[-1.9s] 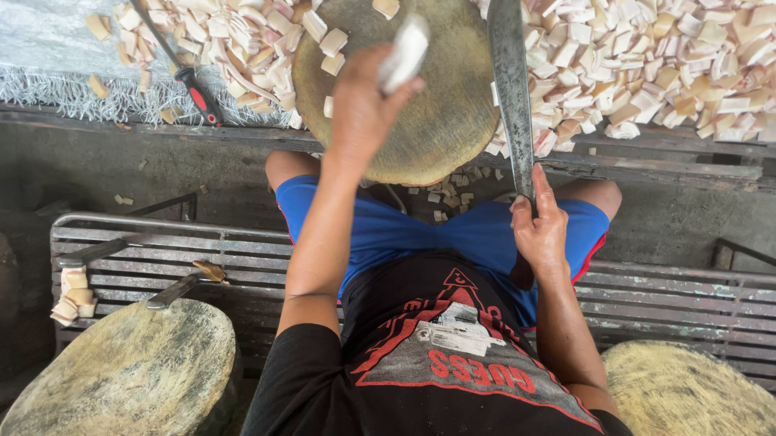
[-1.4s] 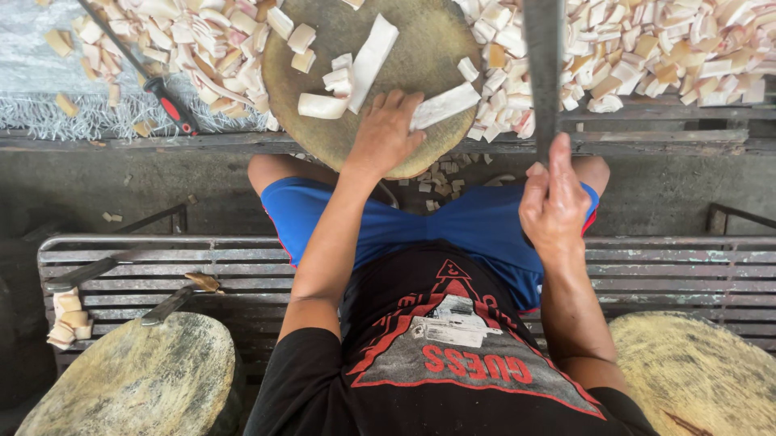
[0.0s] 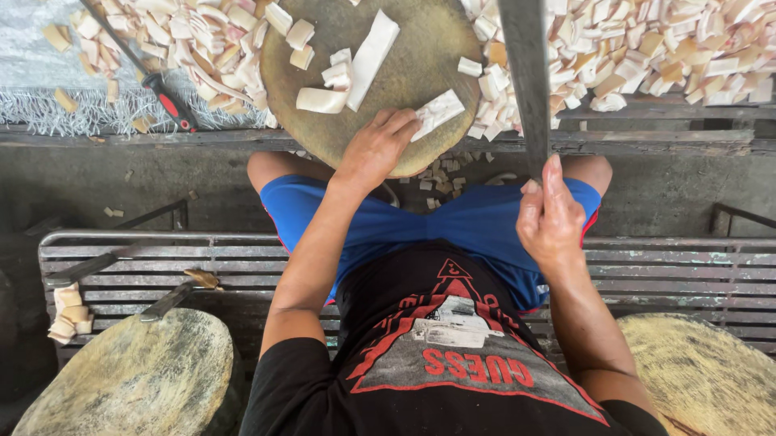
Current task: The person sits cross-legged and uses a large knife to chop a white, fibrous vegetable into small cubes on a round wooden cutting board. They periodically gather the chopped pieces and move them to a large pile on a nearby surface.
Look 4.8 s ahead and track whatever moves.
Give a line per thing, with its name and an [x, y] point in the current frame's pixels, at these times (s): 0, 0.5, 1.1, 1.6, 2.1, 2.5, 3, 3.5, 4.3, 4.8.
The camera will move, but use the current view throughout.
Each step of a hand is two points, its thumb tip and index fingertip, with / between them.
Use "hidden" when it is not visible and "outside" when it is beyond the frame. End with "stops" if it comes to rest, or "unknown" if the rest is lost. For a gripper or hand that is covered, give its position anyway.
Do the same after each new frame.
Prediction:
large steel knife: [532, 97] [514, 95] [442, 111] [436, 116] [431, 146] [550, 62] [517, 91] [460, 107] [492, 87] [452, 132]
long flat white strip: [371, 58] [371, 58] [371, 58] [371, 58] [350, 59] [363, 49] [436, 111] [428, 123] stops
left hand: [399, 145]/[414, 124] [406, 140]/[420, 119] [404, 137]/[418, 119] [392, 123]/[392, 109] [331, 96]/[321, 61] [391, 76]/[369, 40] [445, 125]/[435, 101] [394, 159]/[403, 128] [405, 160]/[408, 141] [415, 154]/[413, 138]
right hand: [532, 185]/[549, 157] [515, 185]/[527, 158] [494, 202]/[490, 166] [489, 208]/[485, 173] [501, 217]/[493, 185] [554, 131]/[569, 90] [528, 167]/[542, 132] [506, 193]/[506, 157] [507, 189]/[519, 158] [494, 194]/[495, 159]

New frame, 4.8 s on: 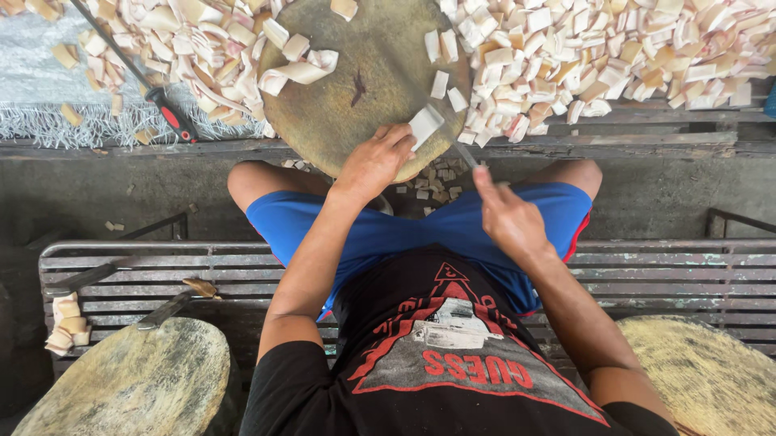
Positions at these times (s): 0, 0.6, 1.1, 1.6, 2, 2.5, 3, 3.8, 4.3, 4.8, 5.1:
large steel knife: [449, 136] [455, 107] [444, 105] [514, 54] [543, 84] [482, 102] [464, 109] [444, 112] [432, 125] [423, 131] [428, 132]
curled white strip: [297, 73] [297, 73] [297, 73] [305, 64] [376, 94] [424, 112] [419, 128] [423, 126] [409, 136] stops
left hand: [412, 158]/[411, 142] [410, 150]/[411, 137] [383, 140]/[386, 128] [304, 78]/[290, 50] [371, 88]/[380, 95] [412, 139]/[411, 107] [409, 144]/[414, 112] [418, 152]/[411, 120] [409, 152]/[400, 134] [414, 148]/[402, 132] [388, 143]/[375, 130]
right hand: [491, 197]/[490, 162] [499, 199]/[500, 164] [494, 202]/[493, 166] [539, 136]/[542, 101] [540, 159]/[557, 123] [507, 186]/[516, 148] [507, 198]/[508, 160] [495, 204]/[491, 167] [487, 207]/[481, 172] [480, 212]/[475, 178] [488, 225]/[484, 191]

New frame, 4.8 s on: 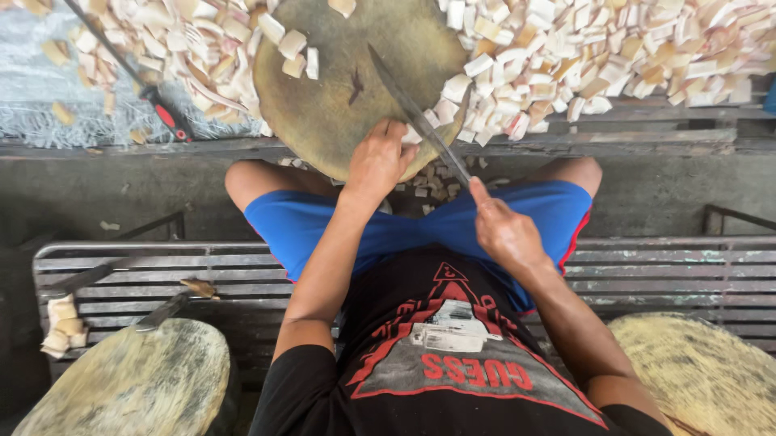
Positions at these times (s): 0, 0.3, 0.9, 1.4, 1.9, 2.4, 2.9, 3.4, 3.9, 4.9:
large steel knife: [427, 127] [433, 128] [464, 42] [470, 32] [464, 44] [473, 87] [475, 103] [500, 98] [517, 83] [467, 93]
narrow pinkish-white strip: hidden hidden hidden hidden outside [368, 69] [374, 66] [446, 102] [439, 119] [442, 113]
long curved white strip: hidden hidden hidden hidden hidden [284, 51] [302, 74] [312, 72] stops
left hand: [417, 144]/[406, 128] [392, 139]/[379, 126] outside outside outside [345, 79]/[335, 56] [342, 57]/[341, 39] [424, 118]/[434, 85] [412, 150]/[409, 122] [427, 132]/[425, 112]
right hand: [483, 210]/[479, 175] [491, 223]/[488, 189] [503, 125]/[504, 90] [489, 112]/[498, 73] [479, 125]/[489, 84] [489, 161]/[497, 120] [491, 176]/[498, 138] [508, 183]/[521, 144] [519, 183]/[530, 149] [510, 183]/[514, 143]

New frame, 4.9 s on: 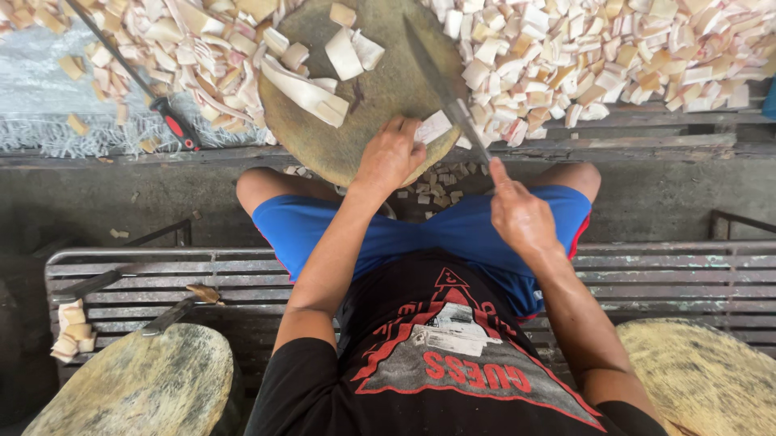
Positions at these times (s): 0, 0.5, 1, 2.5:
large steel knife: [456, 107] [464, 104] [469, 102] [477, 94]
wide folded white strip: [353, 53] [353, 53] [353, 53] [420, 104]
left hand: [419, 144]/[416, 125] [427, 136]/[424, 116] [375, 95]/[353, 64] [402, 133]/[393, 104]
right hand: [501, 194]/[503, 155] [500, 200]/[505, 164] [502, 201]/[506, 164] [507, 179]/[511, 143]

